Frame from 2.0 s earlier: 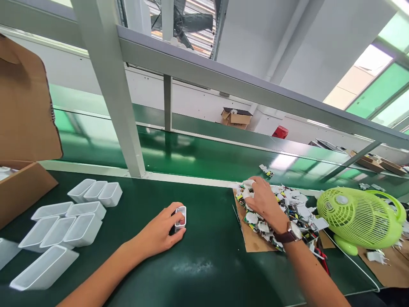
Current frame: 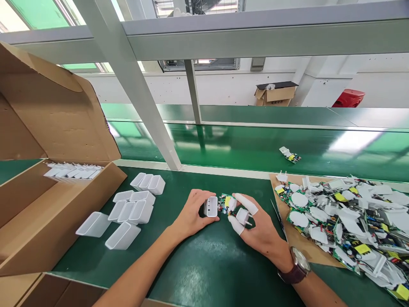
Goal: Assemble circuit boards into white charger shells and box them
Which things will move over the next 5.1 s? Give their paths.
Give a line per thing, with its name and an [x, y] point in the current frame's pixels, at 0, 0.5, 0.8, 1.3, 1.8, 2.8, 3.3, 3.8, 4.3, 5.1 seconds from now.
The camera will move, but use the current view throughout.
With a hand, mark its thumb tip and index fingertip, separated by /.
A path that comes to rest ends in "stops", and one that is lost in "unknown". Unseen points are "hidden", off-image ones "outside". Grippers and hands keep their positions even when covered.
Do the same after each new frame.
white charger shell: [212, 206] [212, 209] [213, 209] [214, 210] [216, 211] [216, 213] [215, 212] [215, 213] [216, 214] [212, 217]
circuit board with white plug cap: [226, 204] [223, 210] [224, 209] [224, 210] [224, 210] [224, 212] [222, 212] [222, 212] [222, 215] [215, 217]
circuit board with white plug cap: [291, 156] [291, 156] [291, 156] [291, 156] [291, 156] [291, 156] [291, 156] [291, 156] [291, 156] [215, 166]
left hand: [218, 218]/[215, 197] [217, 214]/[219, 194] [217, 213]/[220, 194] [216, 213]/[223, 195] [217, 214]/[224, 196] [219, 215]/[225, 198] [220, 219]/[223, 199] [220, 219]/[223, 198] [224, 228]/[223, 203] [213, 228]/[215, 205]
right hand: [236, 216]/[235, 195] [232, 223]/[228, 200] [233, 222]/[228, 199] [232, 223]/[228, 199] [234, 223]/[229, 198] [233, 226]/[228, 201] [229, 223]/[226, 200] [227, 223]/[226, 200] [234, 191]/[234, 174] [222, 170]/[225, 158]

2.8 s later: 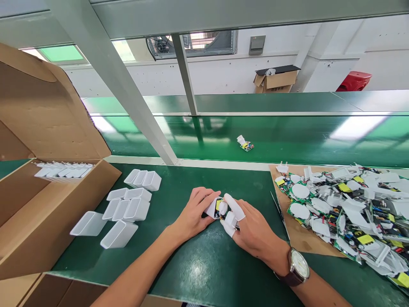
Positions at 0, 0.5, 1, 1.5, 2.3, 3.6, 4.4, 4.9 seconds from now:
white charger shell: [213, 208] [212, 208] [212, 209] [213, 209] [206, 213] [211, 209] [211, 213] [213, 214]
circuit board with white plug cap: [220, 207] [219, 208] [219, 208] [219, 210] [212, 212] [222, 215] stops
circuit board with white plug cap: [245, 144] [245, 144] [245, 144] [245, 144] [214, 159] [238, 183] stops
left hand: [216, 210]/[222, 193] [217, 214]/[220, 194] [218, 214]/[220, 193] [221, 223]/[220, 198] [210, 223]/[211, 200] [216, 214]/[216, 194] [219, 220]/[219, 198] [219, 220]/[220, 198]
right hand: [231, 221]/[224, 196] [227, 219]/[223, 196] [224, 218]/[222, 195] [231, 186]/[231, 168] [219, 163]/[222, 151] [236, 230]/[231, 212] [234, 228]/[228, 208] [235, 226]/[228, 206]

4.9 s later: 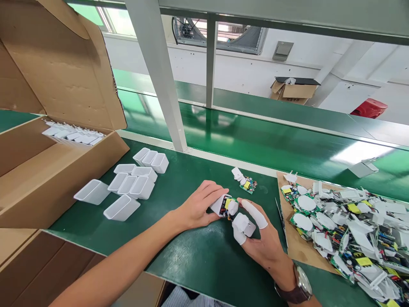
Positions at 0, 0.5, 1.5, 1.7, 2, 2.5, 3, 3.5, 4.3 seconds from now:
white charger shell: [220, 206] [219, 205] [222, 208] [225, 206] [222, 207] [220, 205] [221, 204] [231, 205] [225, 205]
circuit board with white plug cap: [229, 206] [229, 206] [228, 207] [226, 204] [221, 201] [215, 202] [216, 202] [229, 186] [222, 201]
left hand: [225, 213]/[231, 191] [224, 212]/[229, 191] [227, 218]/[232, 193] [224, 217]/[232, 192] [219, 206]/[223, 179] [220, 207]/[213, 172] [216, 208]/[221, 179] [228, 222]/[226, 183] [223, 207]/[221, 208]
right hand: [241, 222]/[241, 200] [241, 221]/[242, 198] [236, 221]/[240, 198] [235, 222]/[236, 199] [230, 215]/[220, 201] [227, 213]/[217, 204] [226, 212]/[218, 198] [237, 196]/[228, 198] [219, 219]/[227, 187]

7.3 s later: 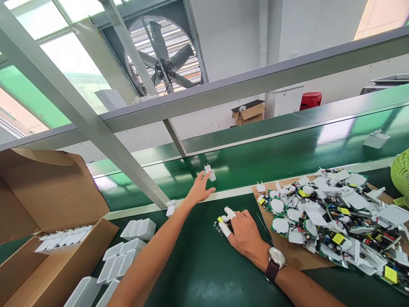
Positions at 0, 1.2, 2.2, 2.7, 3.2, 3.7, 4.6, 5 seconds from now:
circuit board with white plug cap: [222, 223] [225, 229] [224, 230] [212, 235] stops
white charger shell: [146, 229] [146, 229] [203, 234] [203, 238] [205, 241] stops
white charger with plug pins: [210, 174] [186, 209] stops
left hand: [215, 189]/[211, 173] [169, 209]/[169, 186] [211, 248]/[203, 228] [206, 246]/[197, 219] [210, 248]/[202, 219] stops
right hand: [227, 224]/[228, 226] [230, 238]/[228, 229] [231, 237]/[224, 217] [221, 245]/[211, 223] [223, 247]/[208, 225] [229, 251]/[210, 231] [227, 250]/[213, 235] [229, 252]/[211, 224]

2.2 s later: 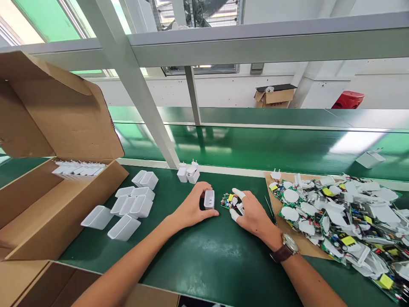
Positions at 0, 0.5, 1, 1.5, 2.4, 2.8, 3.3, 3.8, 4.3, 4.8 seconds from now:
circuit board with white plug cap: [229, 201] [219, 199] [217, 201] [222, 202] stops
white charger shell: [209, 199] [209, 202] [210, 205] [212, 205] [213, 205] [212, 206] [213, 205] [213, 205] stops
left hand: [216, 212]/[211, 194] [211, 210]/[208, 184] [214, 212]/[213, 186] [216, 212]/[216, 186] [218, 213]/[217, 186] [217, 213]/[215, 187] [218, 214]/[215, 186] [219, 215]/[216, 186] [220, 216]/[216, 186] [220, 217]/[218, 188]
right hand: [236, 208]/[233, 190] [229, 212]/[225, 191] [229, 214]/[221, 192] [233, 219]/[221, 198] [232, 218]/[222, 202] [234, 220]/[225, 192] [235, 217]/[222, 200] [235, 216]/[225, 192] [233, 215]/[225, 191] [229, 216]/[223, 193]

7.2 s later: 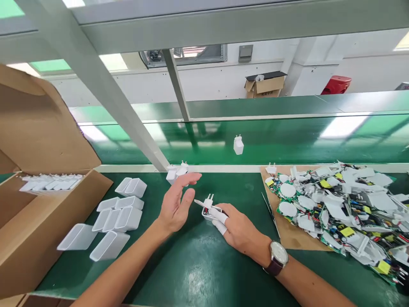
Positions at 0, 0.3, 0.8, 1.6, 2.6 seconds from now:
circuit board with white plug cap: [208, 207] [204, 206] [202, 204] [208, 209] [212, 199]
white charger with plug pins: [238, 145] [238, 145] [229, 143] [198, 182] [198, 182]
left hand: [194, 190]/[201, 177] [231, 158]/[231, 145] [233, 148]/[228, 124] [206, 205]/[209, 172] [217, 232]/[212, 201]
right hand: [217, 221]/[208, 211] [220, 221]/[211, 215] [220, 222]/[216, 220] [219, 222]/[209, 213] [220, 209]/[213, 210]

